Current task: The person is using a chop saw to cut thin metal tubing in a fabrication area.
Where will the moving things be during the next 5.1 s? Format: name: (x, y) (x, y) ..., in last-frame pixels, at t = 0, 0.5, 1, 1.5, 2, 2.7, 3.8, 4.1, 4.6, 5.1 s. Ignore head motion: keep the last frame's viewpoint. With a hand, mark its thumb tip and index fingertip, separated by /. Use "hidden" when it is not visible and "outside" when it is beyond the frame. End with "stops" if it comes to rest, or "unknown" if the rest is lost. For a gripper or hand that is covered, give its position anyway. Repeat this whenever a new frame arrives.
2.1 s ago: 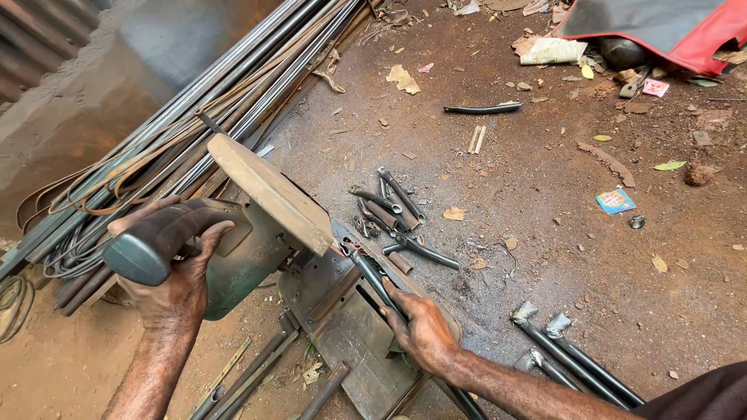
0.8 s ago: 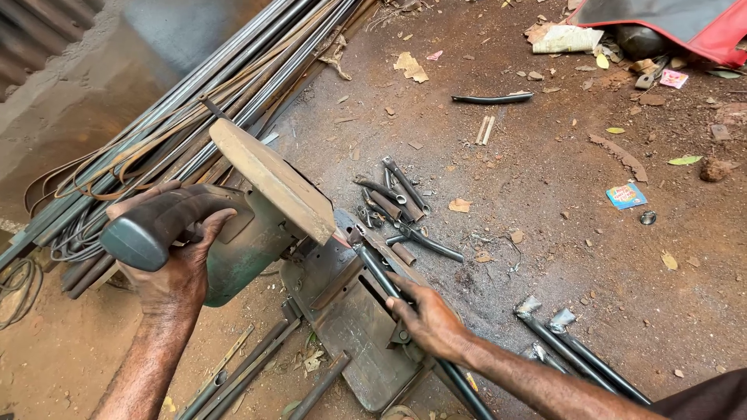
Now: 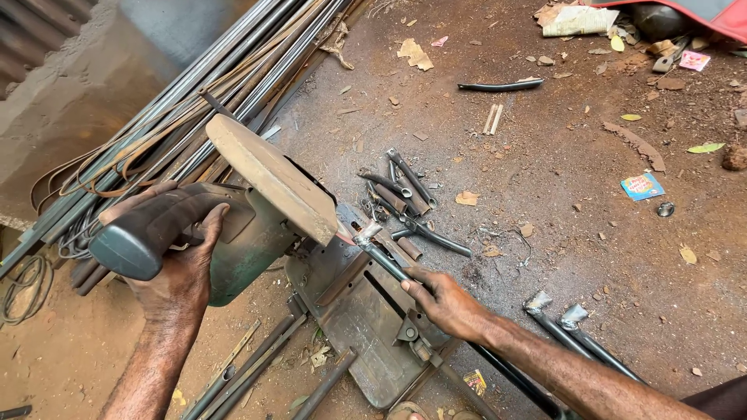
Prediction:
chop saw with black handle: (258, 211) (255, 217) (253, 217) (253, 216) (259, 211) (233, 229) (245, 224) (250, 213) (260, 212) (262, 211)
dark metal tube with welded ends: (455, 324) (436, 336) (437, 335) (457, 286) (465, 270) (438, 342) (445, 318) (429, 322) (451, 308) (462, 270)
left hand: (224, 216)/(191, 199) (225, 216)/(203, 206) (224, 220)/(184, 197) (226, 223)/(188, 203) (233, 218)/(206, 205) (211, 230)/(148, 206) (227, 229)/(169, 200) (230, 224)/(188, 201) (234, 224)/(207, 203) (239, 222)/(214, 206)
right hand: (407, 288)/(405, 275) (396, 306)/(396, 279) (396, 307)/(394, 275) (412, 276)/(394, 246) (442, 263)/(403, 239) (399, 302)/(395, 295) (400, 279)/(401, 270) (389, 288)/(392, 273) (401, 284)/(397, 269) (408, 264)/(402, 247)

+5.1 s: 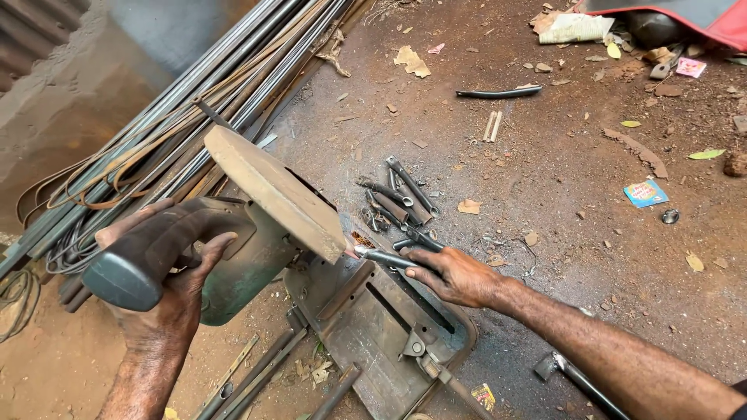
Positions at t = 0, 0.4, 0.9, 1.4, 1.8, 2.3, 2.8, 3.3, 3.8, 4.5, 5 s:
chop saw with black handle: (258, 228) (261, 227) (259, 227) (264, 226) (258, 228) (253, 232) (246, 240) (249, 235) (252, 236) (247, 239) (244, 235)
dark metal tube with welded ends: (467, 282) (466, 260) (462, 224) (465, 204) (470, 189) (478, 211) (443, 321) (441, 332) (432, 372) (449, 348) (436, 347)
left hand: (233, 240)/(206, 224) (235, 240)/(200, 217) (230, 235)/(206, 219) (233, 237)/(208, 219) (228, 238)/(208, 223) (227, 237)/(195, 224) (225, 247)/(191, 229) (219, 239)/(191, 229) (228, 238)/(191, 223) (221, 241)/(151, 215) (222, 238)/(163, 215)
right hand: (411, 277)/(404, 259) (414, 267)/(414, 256) (412, 252)/(415, 238) (410, 243)/(411, 227) (410, 235)/(403, 217) (419, 235)/(395, 216) (391, 296)/(394, 284) (393, 303)/(393, 279) (387, 357)/(372, 327) (404, 301)/(406, 293) (395, 317)/(397, 290)

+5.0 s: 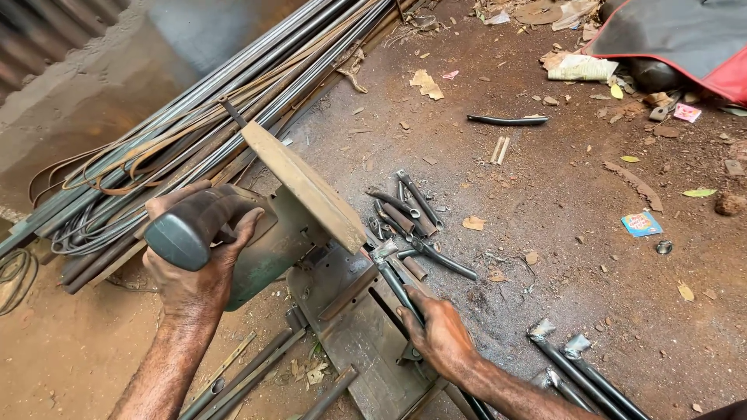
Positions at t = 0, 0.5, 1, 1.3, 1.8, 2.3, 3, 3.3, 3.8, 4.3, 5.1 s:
chop saw with black handle: (280, 218) (277, 220) (280, 219) (282, 220) (288, 217) (289, 218) (289, 217) (285, 218) (285, 221) (287, 217) (266, 231)
dark metal tube with welded ends: (441, 346) (432, 342) (447, 325) (453, 328) (453, 331) (448, 333) (454, 330) (453, 336) (461, 336) (473, 316) (491, 293)
left hand: (259, 219)/(211, 191) (257, 220)/(211, 194) (256, 224)/(215, 198) (259, 226)/(237, 206) (265, 224)/(244, 205) (263, 223)/(243, 209) (263, 215)/(247, 207) (258, 216)/(226, 196) (256, 218)/(237, 205) (265, 222)/(245, 209) (247, 220)/(187, 193)
right hand: (404, 315)/(406, 290) (395, 308)/(400, 283) (423, 279)/(413, 292) (423, 275)/(411, 271) (415, 269)/(404, 263) (414, 274)/(405, 266) (413, 269)/(401, 266) (415, 277)/(400, 275) (419, 272)/(397, 284) (422, 269)/(407, 268) (449, 288)/(453, 286)

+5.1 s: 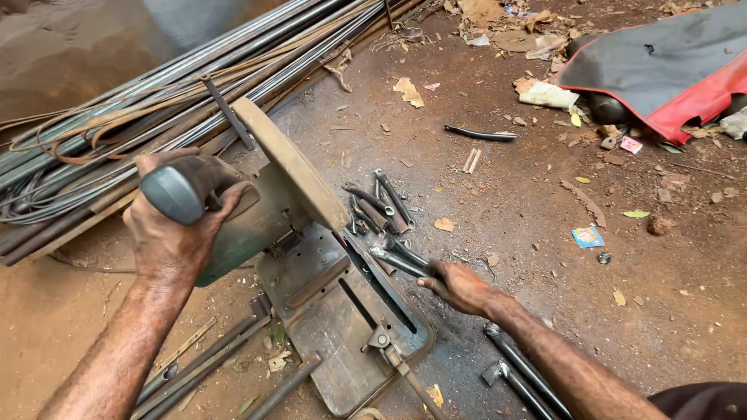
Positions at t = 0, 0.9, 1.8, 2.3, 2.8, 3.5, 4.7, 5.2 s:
chop saw with black handle: (264, 201) (265, 199) (295, 168) (261, 206) (271, 198) (291, 181) stops
dark metal tube with welded ends: (462, 289) (465, 203) (424, 175) (434, 177) (444, 178) (452, 200) (434, 191) (423, 229)
left hand: (247, 188)/(191, 152) (254, 193)/(196, 154) (282, 206)/(241, 166) (223, 275)/(201, 258) (222, 293)/(200, 278) (267, 188)/(250, 171) (254, 188)/(240, 165) (260, 188)/(241, 161)
right hand: (424, 282)/(427, 281) (433, 228)/(421, 222) (399, 200)/(379, 199) (407, 204)/(385, 199) (402, 211)/(386, 197) (396, 227)/(385, 205) (405, 219)/(390, 209) (404, 239)/(392, 228)

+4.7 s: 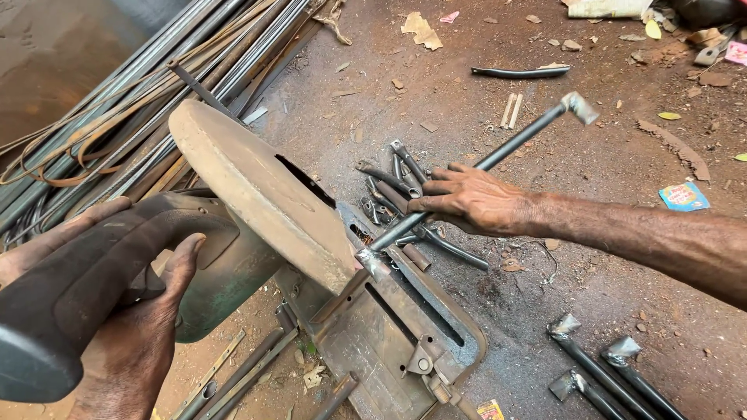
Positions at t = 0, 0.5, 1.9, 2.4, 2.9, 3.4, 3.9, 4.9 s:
chop saw with black handle: (245, 230) (250, 224) (198, 266) (211, 245) (220, 239) (219, 244) (211, 247) (218, 240)
dark metal tube with welded ends: (469, 177) (458, 231) (485, 359) (462, 343) (498, 319) (489, 352) (481, 351) (480, 346)
left hand: (187, 248)/(153, 218) (199, 243)/(155, 210) (162, 246)/(64, 225) (182, 244)/(82, 205) (191, 233)/(93, 196) (186, 240)/(134, 219) (180, 239)/(91, 204) (184, 236)/(95, 201)
right hand: (431, 223)/(408, 209) (432, 251)/(414, 232) (437, 313)/(438, 302) (412, 307)/(413, 276) (429, 300)/(413, 264) (432, 306)/(432, 309) (411, 321)/(410, 323) (401, 329)/(399, 305)

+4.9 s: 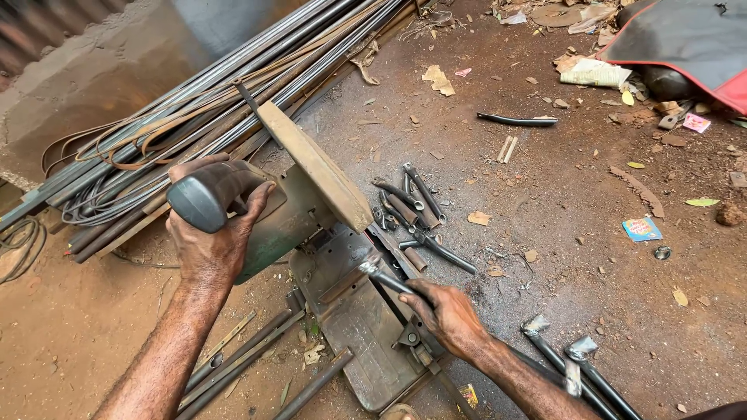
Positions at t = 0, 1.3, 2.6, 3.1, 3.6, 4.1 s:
dark metal tube with welded ends: (465, 324) (439, 325) (434, 325) (416, 336) (439, 334) (462, 312)
left hand: (269, 192)/(223, 159) (271, 200)/(236, 169) (280, 199)/(263, 182) stops
right hand: (402, 305)/(401, 289) (426, 264)/(408, 274) (404, 277)/(403, 272) (413, 281)/(392, 289) (421, 277)/(405, 289) (418, 264)/(414, 257)

